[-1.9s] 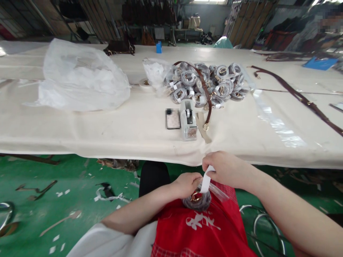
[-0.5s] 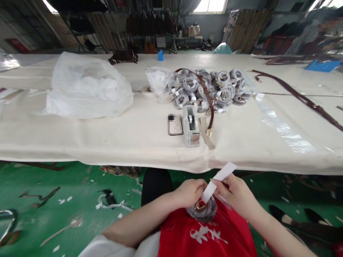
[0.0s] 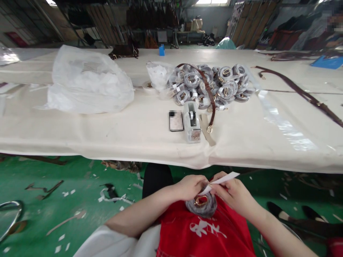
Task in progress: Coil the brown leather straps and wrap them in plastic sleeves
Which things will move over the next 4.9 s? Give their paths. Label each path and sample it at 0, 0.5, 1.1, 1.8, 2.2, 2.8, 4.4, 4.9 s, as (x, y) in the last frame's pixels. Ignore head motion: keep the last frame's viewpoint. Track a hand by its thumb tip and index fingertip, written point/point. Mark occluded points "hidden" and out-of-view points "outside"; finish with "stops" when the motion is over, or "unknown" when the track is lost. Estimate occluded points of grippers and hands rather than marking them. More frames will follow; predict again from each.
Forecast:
coiled strap in clear plastic sleeve: (202, 203) (201, 204) (200, 203) (206, 208) (206, 204) (208, 207) (189, 190) (192, 189)
white paper strip: (219, 182) (216, 192) (211, 204) (214, 186) (211, 183) (209, 186) (194, 190) hidden
left hand: (206, 182)/(208, 189) (207, 182)/(208, 189) (207, 183)/(210, 189) (213, 192)/(208, 203) (207, 186)/(203, 196) (208, 194)/(206, 183) (196, 185)/(199, 184) unknown
right hand: (212, 185)/(212, 188) (211, 193)/(212, 196) (209, 197)/(205, 200) (216, 177)/(218, 191) (209, 181)/(211, 190) (208, 188)/(210, 191) unknown

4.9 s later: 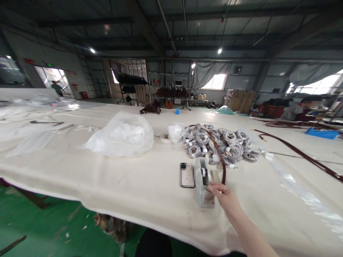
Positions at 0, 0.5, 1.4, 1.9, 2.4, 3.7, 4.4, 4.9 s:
right hand: (209, 185)/(208, 190) (215, 204)/(218, 212) outside outside outside outside outside outside

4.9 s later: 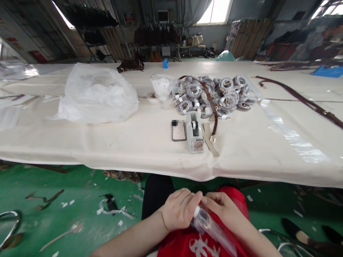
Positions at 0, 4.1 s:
coiled strap in clear plastic sleeve: (199, 217) (190, 192)
left hand: (195, 203)/(202, 194) (197, 172)/(197, 176)
right hand: (200, 196)/(210, 213) (197, 198)/(195, 196)

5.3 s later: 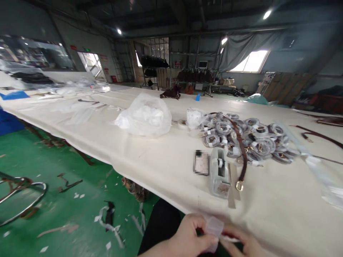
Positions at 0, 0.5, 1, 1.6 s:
coiled strap in clear plastic sleeve: (212, 234) (220, 246) outside outside
brown leather strap with gold buckle: (240, 141) (240, 141) (242, 160) (245, 199)

